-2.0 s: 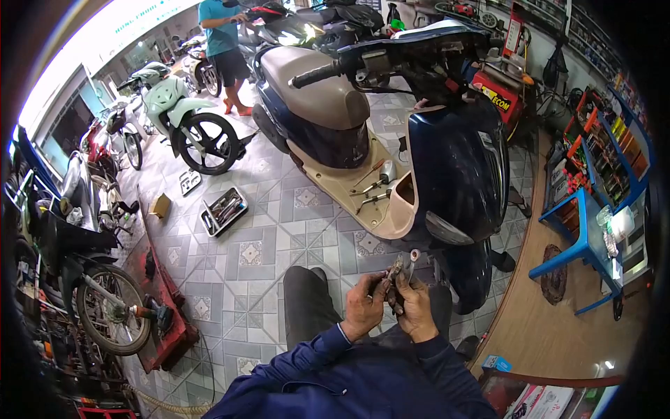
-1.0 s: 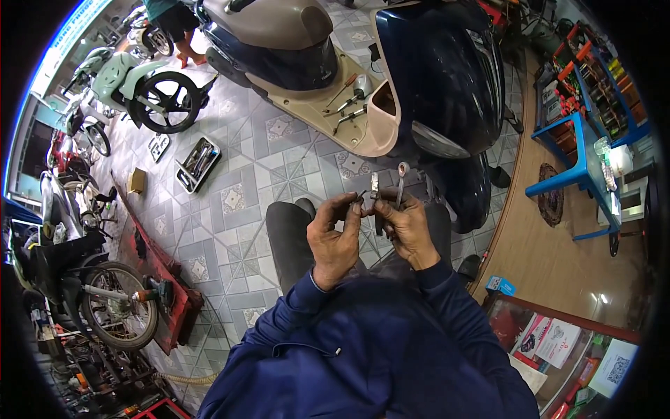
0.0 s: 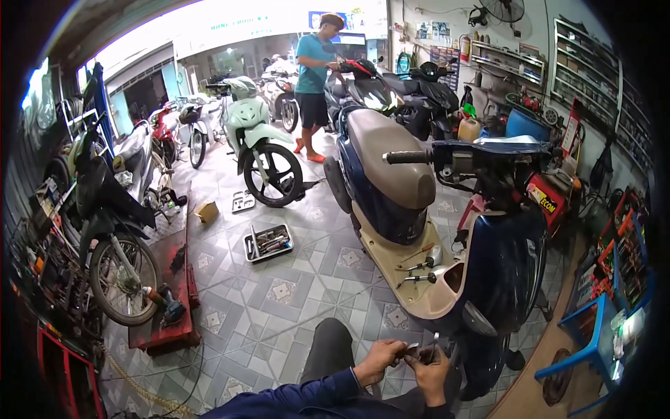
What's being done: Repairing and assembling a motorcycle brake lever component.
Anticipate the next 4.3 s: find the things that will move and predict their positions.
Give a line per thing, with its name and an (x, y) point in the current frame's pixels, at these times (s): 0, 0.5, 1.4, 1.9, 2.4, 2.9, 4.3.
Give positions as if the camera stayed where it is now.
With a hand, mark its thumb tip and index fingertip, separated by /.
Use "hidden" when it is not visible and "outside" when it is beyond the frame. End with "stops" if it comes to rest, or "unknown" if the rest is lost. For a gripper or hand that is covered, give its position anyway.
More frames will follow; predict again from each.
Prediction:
silver brake lever: (412, 351) (424, 350) (442, 342) (447, 351) (431, 341) (428, 348) (427, 353)
combination wrench: (433, 346) (444, 347) (466, 345) (468, 346) (454, 341) (453, 346) (451, 353)
left hand: (406, 343)/(406, 351) (397, 327)/(394, 315) (395, 327)/(404, 328) (431, 353)/(432, 347) (422, 347)/(418, 347) (420, 351)/(416, 351) (406, 341)/(406, 326)
right hand: (407, 357)/(418, 355) (418, 356)/(424, 354) (438, 354)/(442, 353) (436, 357)/(440, 358) (426, 352)/(431, 348) (426, 356)/(431, 353) (427, 359)/(429, 355)

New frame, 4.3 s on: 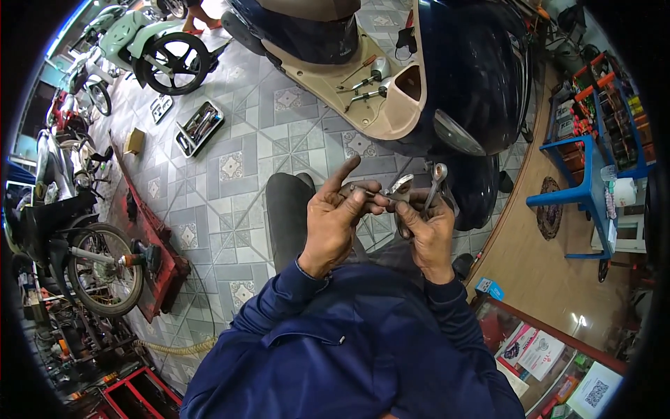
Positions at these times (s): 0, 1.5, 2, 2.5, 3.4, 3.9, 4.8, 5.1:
silver brake lever: (399, 196) (382, 201) (382, 201) (395, 220) (393, 221) (394, 215) (416, 214) (411, 213)
combination wrench: (432, 192) (408, 197) (412, 194) (410, 194) (406, 194) (405, 187) (428, 188) (424, 191)
left hand: (361, 186)/(359, 163) (381, 198)/(377, 202) (370, 187)/(378, 192) (378, 188)/(383, 186) (376, 189)/(379, 192) (373, 182)/(377, 186) (304, 170)/(308, 163) (266, 184)/(265, 187)
right hand: (401, 204)/(403, 197) (385, 212)/(396, 210) (390, 210)/(393, 207) (401, 203)/(392, 210) (391, 203)/(388, 213) (395, 196)/(391, 210) (418, 198)/(413, 205) (413, 199)/(408, 206)

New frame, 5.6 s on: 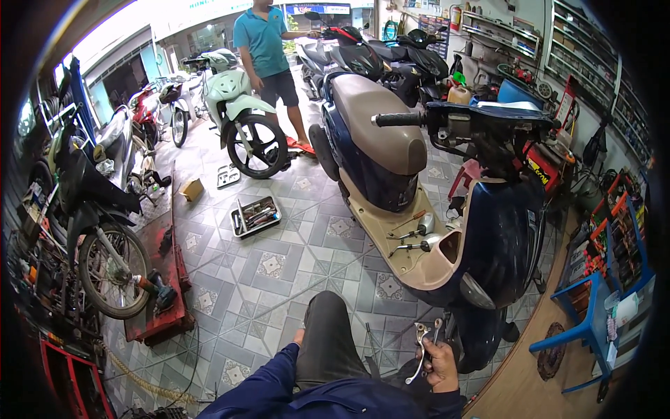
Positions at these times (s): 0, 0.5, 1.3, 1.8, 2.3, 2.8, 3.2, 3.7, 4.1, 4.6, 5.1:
silver brake lever: (423, 349) (421, 351) (416, 356) (420, 358) (420, 357) (420, 354) (418, 356) (415, 356) (416, 354) (414, 360) (429, 350)
combination wrench: (435, 334) (434, 337) (431, 340) (434, 342) (435, 341) (432, 340) (428, 345) (427, 345) (427, 343) (426, 349) (448, 334)
left hand: (307, 328)/(308, 332) (312, 337)/(309, 342) (316, 336)/(310, 336) (300, 343)/(299, 347) (300, 330)/(302, 329) (333, 293)/(336, 284) (382, 342)/(388, 339) (379, 337)/(382, 335) (381, 335)/(382, 332) (380, 338)/(380, 337) (404, 325)/(408, 319)
right hand: (426, 339)/(421, 345) (424, 343)/(421, 347) (420, 347)/(416, 351) (423, 348)/(421, 354) (423, 347)/(421, 353) (423, 345)/(419, 350) (421, 348)/(416, 353) (420, 348)/(415, 352) (420, 346)/(416, 350) (419, 351)/(415, 357) (434, 340)/(429, 341)

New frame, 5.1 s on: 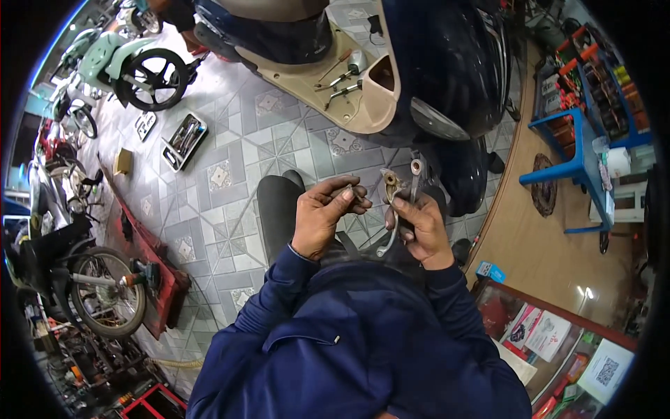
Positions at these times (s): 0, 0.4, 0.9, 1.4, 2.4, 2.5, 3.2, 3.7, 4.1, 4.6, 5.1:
silver brake lever: (396, 213) (388, 211) (393, 219) (383, 202) (380, 201) (381, 200) (375, 200) (391, 214) (407, 223) (406, 208) (402, 217)
combination wrench: (415, 185) (411, 195) (406, 193) (410, 192) (416, 199) (417, 200) (400, 198) (405, 190) (415, 191) (418, 176) (416, 186)
small metal bolt: (356, 191) (361, 199) (355, 208) (369, 196) (369, 207) (369, 205) (365, 200) (371, 199) (374, 212) stops
left hand: (350, 190)/(355, 178) (357, 200)/(359, 184) (353, 194)/(357, 180) (370, 200)/(371, 193) (374, 213)/(379, 194) (372, 210)/(377, 196) (368, 204)/(365, 197) (367, 206)/(365, 198) (374, 221)/(369, 212) (375, 213)/(370, 206) (371, 213)/(364, 208)
right hand: (397, 198)/(393, 201) (390, 210)/(388, 207) (395, 204)/(387, 209) (384, 210)/(383, 206) (385, 212)/(391, 200) (387, 212)/(391, 198) (386, 211)/(389, 203) (392, 213)/(395, 207) (405, 209)/(398, 206) (409, 191)/(401, 191) (408, 201)/(398, 199)

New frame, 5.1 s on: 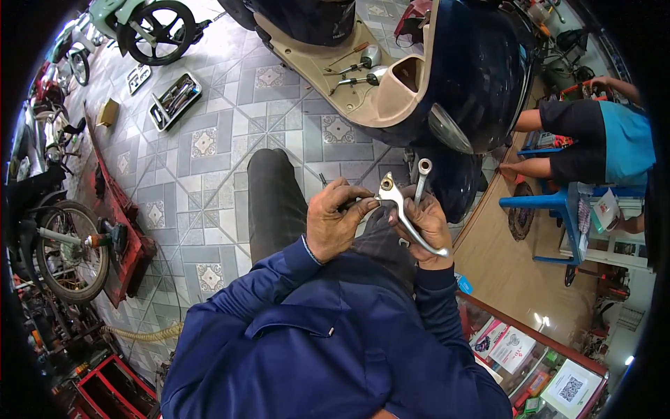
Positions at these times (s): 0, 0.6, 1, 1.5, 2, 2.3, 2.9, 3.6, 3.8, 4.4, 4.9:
silver brake lever: (402, 213) (394, 198) (389, 201) (392, 218) (387, 214) (387, 215) (388, 211) (388, 202) (388, 201) (386, 199) (381, 192)
combination wrench: (421, 185) (425, 200) (424, 201) (422, 195) (415, 194) (415, 194) (419, 195) (419, 198) (419, 197) (417, 195) (414, 185)
left hand: (372, 203)/(367, 197) (374, 206)/(375, 193) (369, 206)/(372, 194) (367, 200)/(369, 196) (371, 204)/(372, 200) (371, 204)/(371, 199) (369, 202)/(371, 198) (372, 203)/(372, 199) (371, 203)/(372, 199) (368, 198)/(370, 194) (362, 193)/(364, 190)
right hand: (411, 198)/(400, 194) (399, 209)/(399, 194) (397, 211)/(397, 198) (397, 208)/(396, 187) (394, 207)/(389, 194) (394, 206)/(389, 193) (392, 209)/(393, 193) (390, 208)/(394, 189) (390, 209)/(394, 190) (389, 207)/(394, 189) (388, 194)/(388, 183)

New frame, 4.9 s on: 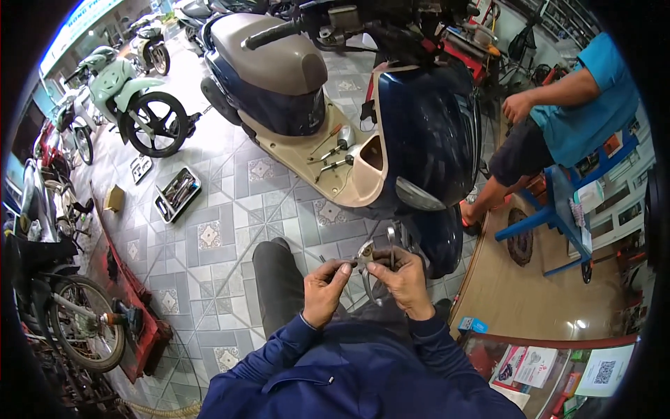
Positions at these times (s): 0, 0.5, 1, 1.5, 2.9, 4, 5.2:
silver brake lever: (365, 264) (351, 225) (344, 175) (317, 76) (314, 45) (306, 47) (309, 52)
combination wrench: (393, 251) (388, 202) (378, 153) (352, 77) (358, 55) (333, 72) (334, 76)
small metal bolt: (352, 265) (337, 271) hidden hidden hidden hidden hidden
left hand: (349, 268)/(352, 265) (345, 272)/(346, 268) (284, 253)/(285, 243) (281, 256)/(282, 249) (279, 262)/(278, 253) unknown
right hand: (371, 264)/(370, 255) (360, 216)/(360, 209) (350, 159)/(350, 154) (333, 58)/(331, 61) (337, 35)/(337, 35) (339, 34)/(332, 39) (340, 40)/(333, 47)

